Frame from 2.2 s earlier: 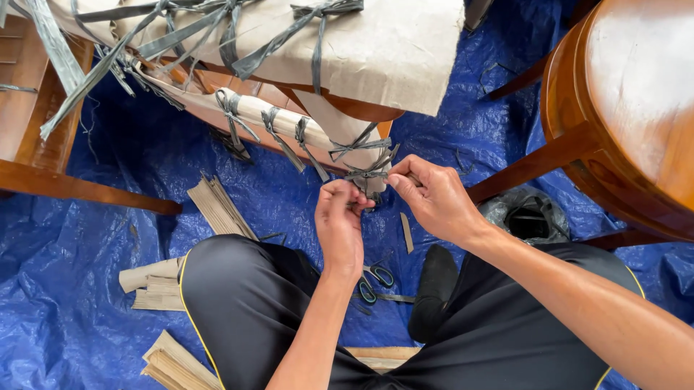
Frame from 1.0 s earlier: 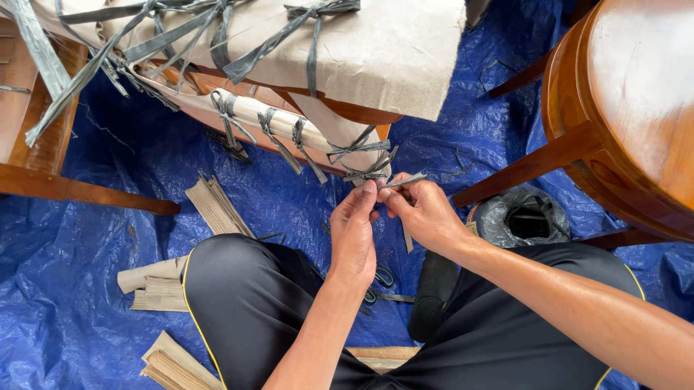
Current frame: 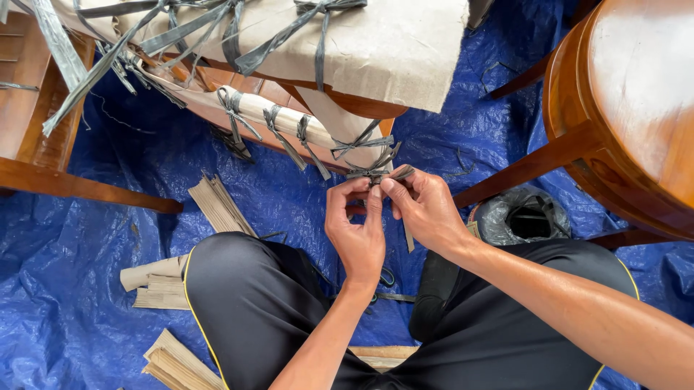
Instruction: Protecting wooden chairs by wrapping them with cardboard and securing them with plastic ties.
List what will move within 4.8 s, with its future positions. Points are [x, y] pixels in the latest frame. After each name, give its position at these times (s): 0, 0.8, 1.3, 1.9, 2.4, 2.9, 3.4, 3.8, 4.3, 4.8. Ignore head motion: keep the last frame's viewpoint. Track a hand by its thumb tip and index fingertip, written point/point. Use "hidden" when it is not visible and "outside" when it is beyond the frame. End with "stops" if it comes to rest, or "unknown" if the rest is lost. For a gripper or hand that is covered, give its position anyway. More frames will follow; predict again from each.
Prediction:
gray plastic tie: hidden hidden [291, 245] [291, 245] [291, 245] [282, 243] [265, 284] [386, 172] [413, 173] [362, 170]
left hand: [378, 187]/[367, 184] [362, 177]/[359, 179] [294, 207]/[291, 203] [343, 268]/[333, 259] [301, 238]/[287, 227] [295, 209]/[301, 212] [373, 249]/[376, 243] [402, 196]/[394, 187] [436, 191]/[426, 194] [391, 188]/[378, 194]
right hand: [383, 182]/[380, 194] [400, 158]/[398, 172] [446, 135]/[454, 122] [424, 148]/[430, 140] [420, 148]/[427, 144] [429, 146]/[433, 147] [363, 235]/[353, 214] [451, 141]/[457, 162] [425, 183]/[438, 181] [410, 191]/[416, 187]

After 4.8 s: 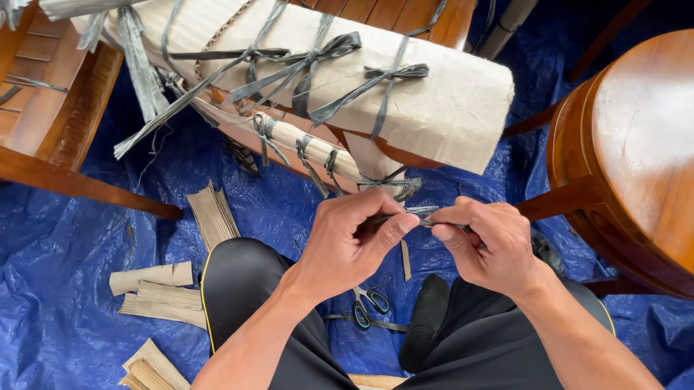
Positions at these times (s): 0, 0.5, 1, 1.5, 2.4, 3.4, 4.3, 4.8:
gray plastic tie: [419, 216] [368, 197] [347, 172] [359, 140] [376, 130] [339, 162] [352, 164] [370, 159]
left hand: [414, 221]/[399, 224] [361, 188]/[358, 189] [344, 156]/[342, 162] [323, 107]/[323, 124] [360, 106]/[362, 114] [347, 184]/[354, 173] [373, 147]/[389, 121] [400, 123]/[394, 157]
right hand: [429, 224]/[435, 220] [407, 184]/[409, 185] [440, 118]/[427, 125] [462, 94]/[461, 69] [476, 78]/[474, 64] [409, 144]/[406, 136] [397, 160]/[396, 152] [408, 156]/[404, 150]

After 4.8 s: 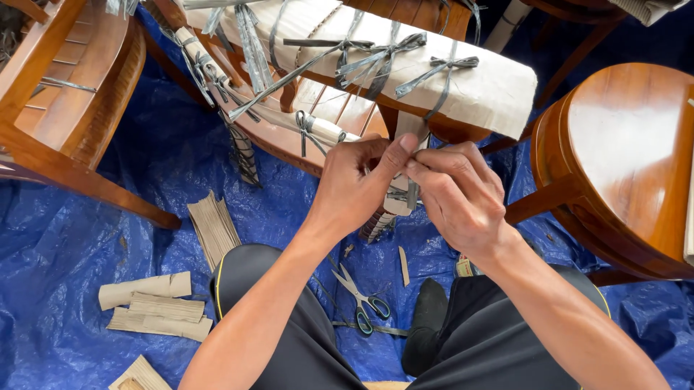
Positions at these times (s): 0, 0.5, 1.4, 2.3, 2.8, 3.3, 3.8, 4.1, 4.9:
gray plastic tie: [413, 168] [410, 145] [421, 135] [415, 133] [406, 137] [413, 145] [412, 138] [420, 130] [409, 140]
left hand: [407, 142]/[399, 173] [346, 114]/[367, 126] [348, 92]/[360, 112] [345, 97]/[357, 115] [344, 131]/[355, 143] [423, 163]/[417, 155] [394, 151]/[394, 126] [400, 147]/[401, 131] [399, 146]/[396, 130]
right hand: [414, 171]/[413, 165] [450, 174]/[447, 178] [440, 151]/[444, 141] [429, 141]/[431, 134] [426, 150]/[422, 150] [416, 168]/[407, 145] [414, 141]/[420, 134] [412, 139]/[428, 138] [415, 154]/[418, 145]

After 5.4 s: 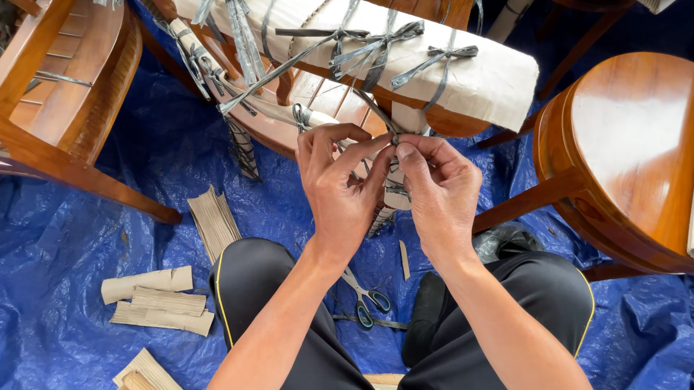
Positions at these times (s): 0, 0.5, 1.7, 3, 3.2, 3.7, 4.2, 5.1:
gray plastic tie: [391, 132] [389, 128] [422, 138] [411, 165] stops
left hand: [391, 151]/[386, 138] [386, 163]/[387, 140] [326, 158]/[326, 150] [381, 322]/[376, 298] [377, 323]/[371, 300] [377, 322]/[372, 299] [413, 339]/[405, 338] [459, 70]/[424, 46]
right hand: [404, 149]/[397, 144] [397, 152]/[399, 133] [484, 139]/[492, 139] [423, 211]/[419, 206] [422, 212]/[418, 202] [421, 215]/[421, 206] [427, 207]/[431, 196] [430, 200]/[436, 197]

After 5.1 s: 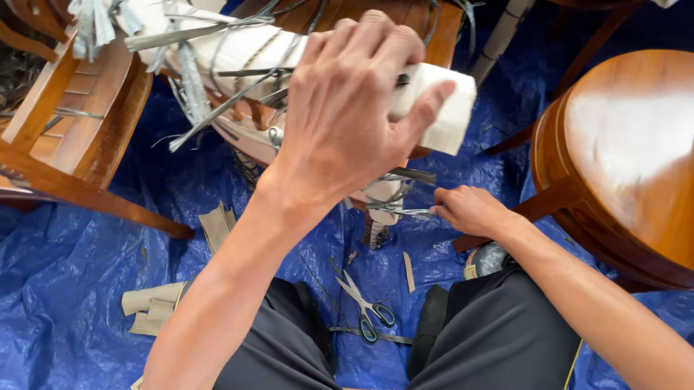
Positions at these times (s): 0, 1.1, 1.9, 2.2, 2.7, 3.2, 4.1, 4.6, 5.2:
wooden armchair wrapped in cardboard: [298, 92] [305, 60] outside outside outside [313, 19] outside outside outside
left hand: [443, 90]/[408, 67] [408, 102]/[385, 73] [425, 93]/[423, 87] [474, 81]/[453, 57] [242, 75]/[236, 119] [179, 93]/[169, 127] outside outside outside
right hand: [433, 210]/[440, 206] [435, 205]/[444, 204] outside outside outside outside outside outside outside

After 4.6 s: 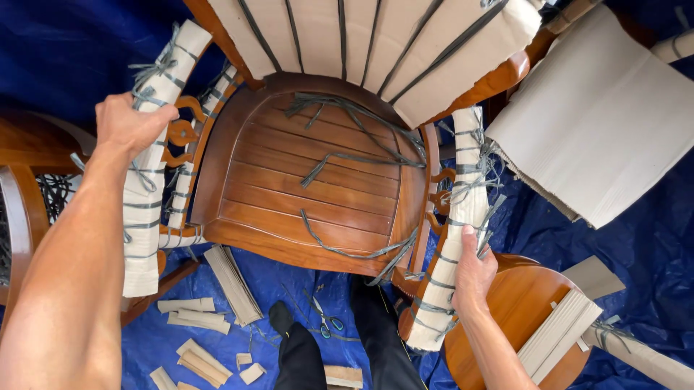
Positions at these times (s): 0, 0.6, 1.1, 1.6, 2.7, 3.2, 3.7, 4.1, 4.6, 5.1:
wooden armchair wrapped in cardboard: [331, 152] [313, 181] [280, 224] [279, 203] [313, 216] [343, 210] [336, 207] [344, 209] [343, 219] [320, 193]
left hand: [173, 112]/[150, 109] [200, 295]/[138, 302] [243, 374]/[250, 368] [271, 291]/[283, 293] [227, 280]/[237, 290] [207, 234]/[211, 247] [208, 205]/[205, 219] [210, 220]/[215, 225] outside outside
right hand: [469, 228]/[463, 230] [462, 222]/[459, 225] [455, 189]/[492, 160] [344, 47]/[355, 28] [466, 151]/[468, 133] unknown

